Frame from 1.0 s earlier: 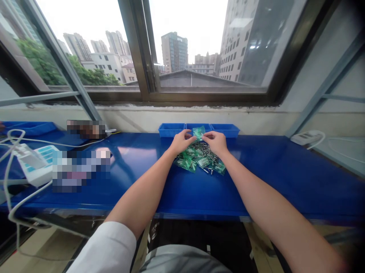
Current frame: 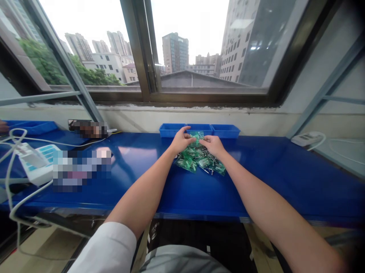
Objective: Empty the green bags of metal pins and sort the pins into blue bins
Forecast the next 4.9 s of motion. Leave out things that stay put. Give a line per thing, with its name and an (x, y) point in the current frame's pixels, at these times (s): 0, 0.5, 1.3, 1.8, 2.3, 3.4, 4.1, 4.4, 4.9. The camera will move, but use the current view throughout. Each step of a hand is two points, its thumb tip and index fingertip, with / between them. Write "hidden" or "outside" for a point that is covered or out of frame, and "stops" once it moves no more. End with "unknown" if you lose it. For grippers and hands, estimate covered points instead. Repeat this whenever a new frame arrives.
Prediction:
small green plastic bag: hidden hidden hidden hidden hidden (196, 148) (197, 139) (198, 138) (200, 136)
left hand: (197, 140)/(191, 128) (190, 134)/(190, 134) (179, 126)/(173, 122) (193, 140)/(192, 141) (194, 142)/(195, 145) (197, 142)/(197, 143) (196, 141)/(195, 138) (194, 142)/(196, 135) (196, 138)/(196, 135)
right hand: (199, 141)/(200, 143) (202, 138)/(202, 138) (201, 141)/(201, 141) (195, 149)/(197, 148) (194, 150)/(195, 148) (199, 143)/(198, 145) (198, 144)/(199, 142) (202, 138)/(203, 138) (202, 137)/(206, 128)

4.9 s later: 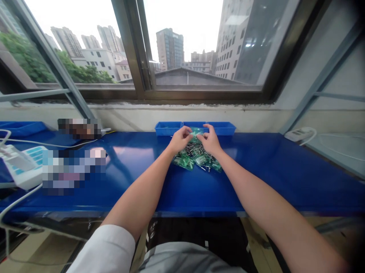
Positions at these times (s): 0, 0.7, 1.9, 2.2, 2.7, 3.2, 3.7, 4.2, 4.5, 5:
metal pin: hidden hidden hidden hidden hidden hidden (197, 137) (194, 136) (196, 136) (209, 125)
left hand: (193, 136)/(192, 133) (190, 131)/(189, 130) (193, 139)/(194, 137) (193, 143)/(195, 144) (194, 144)/(194, 148) (194, 144)/(195, 147) (198, 140)/(198, 141) (192, 138)/(195, 138) (194, 138)/(197, 138) (190, 136)/(190, 132)
right hand: (198, 135)/(203, 126) (196, 135)/(197, 127) (196, 143)/(196, 141) (195, 144)/(195, 145) (195, 144)/(195, 146) (196, 144)/(196, 146) (198, 134)/(197, 136) (196, 137)/(195, 137) (197, 137)/(197, 137) (209, 130)/(211, 125)

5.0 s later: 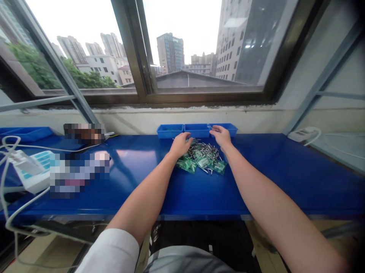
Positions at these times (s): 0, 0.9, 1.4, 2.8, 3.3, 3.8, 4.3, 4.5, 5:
metal pin: hidden hidden hidden (196, 140) (209, 131) hidden hidden hidden hidden
left hand: (192, 138)/(191, 134) (195, 146)/(194, 144) (195, 147)/(196, 146) (195, 142)/(196, 140) (193, 141)/(190, 134) (193, 142)/(190, 135) (194, 147)/(192, 144) (194, 147)/(192, 143) (194, 145)/(195, 144)
right hand: (210, 131)/(212, 127) (201, 143)/(202, 138) (199, 146)/(196, 147) (198, 141)/(196, 140) (209, 134)/(209, 130) (212, 136)/(218, 125) (197, 146)/(199, 142) (196, 147)/(197, 145) (198, 146)/(197, 144)

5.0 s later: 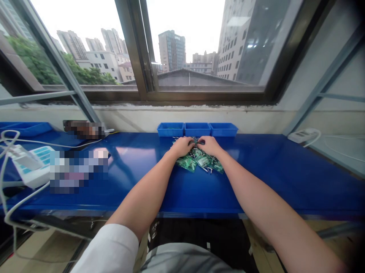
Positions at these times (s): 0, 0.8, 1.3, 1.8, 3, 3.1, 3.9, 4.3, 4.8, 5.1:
small green plastic bag: (196, 141) (195, 134) (194, 137) (190, 143) (177, 131) (173, 128) stops
metal pin: hidden hidden hidden hidden hidden hidden (196, 138) (197, 137) (197, 137) (210, 133)
left hand: (194, 144)/(195, 143) (196, 138)/(194, 130) (191, 136)/(191, 131) (186, 134)/(185, 139) (183, 133)/(182, 130) (186, 137)/(186, 135) (194, 140)/(196, 140) (194, 140)/(196, 141) (193, 139)/(193, 135) (189, 138)/(189, 135)
right hand: (198, 145)/(197, 143) (195, 139)/(198, 142) (196, 139)/(196, 138) (197, 138)/(198, 138) (193, 145)/(195, 141) (191, 150)/(193, 144) (198, 137)/(197, 138) (199, 137)/(199, 136) (201, 137)/(200, 136) (212, 133)/(211, 133)

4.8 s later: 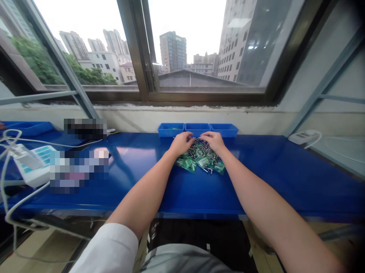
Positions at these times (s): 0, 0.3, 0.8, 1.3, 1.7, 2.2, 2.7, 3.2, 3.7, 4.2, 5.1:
metal pin: (198, 138) (210, 134) hidden hidden hidden hidden hidden hidden hidden hidden hidden
left hand: (193, 139)/(194, 135) (189, 139)/(190, 136) (191, 141)/(191, 140) (194, 146)/(193, 144) (194, 146)/(193, 146) (195, 146)/(193, 146) (198, 144)/(196, 141) (196, 141)/(193, 144) (195, 140)/(193, 132) (192, 140)/(191, 135) (196, 144)/(194, 142)
right hand: (202, 137)/(200, 137) (213, 134)/(211, 133) (211, 137)/(213, 129) (200, 144)/(199, 146) (200, 145)/(201, 145) (199, 145)/(199, 143) (199, 136)/(202, 135) (195, 138)/(198, 137) (206, 133)/(205, 135) (219, 133)/(224, 123) (201, 144)/(204, 147)

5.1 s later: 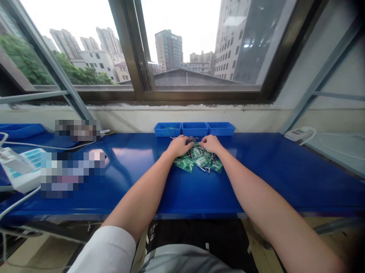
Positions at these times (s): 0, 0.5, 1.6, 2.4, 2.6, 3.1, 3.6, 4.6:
right hand: (198, 143)/(201, 146) (200, 144)/(198, 143) (200, 136)/(202, 140) (196, 137)/(196, 139) (203, 134)/(203, 136) (218, 132)/(221, 124) (207, 143)/(208, 143) (201, 139)/(203, 145)

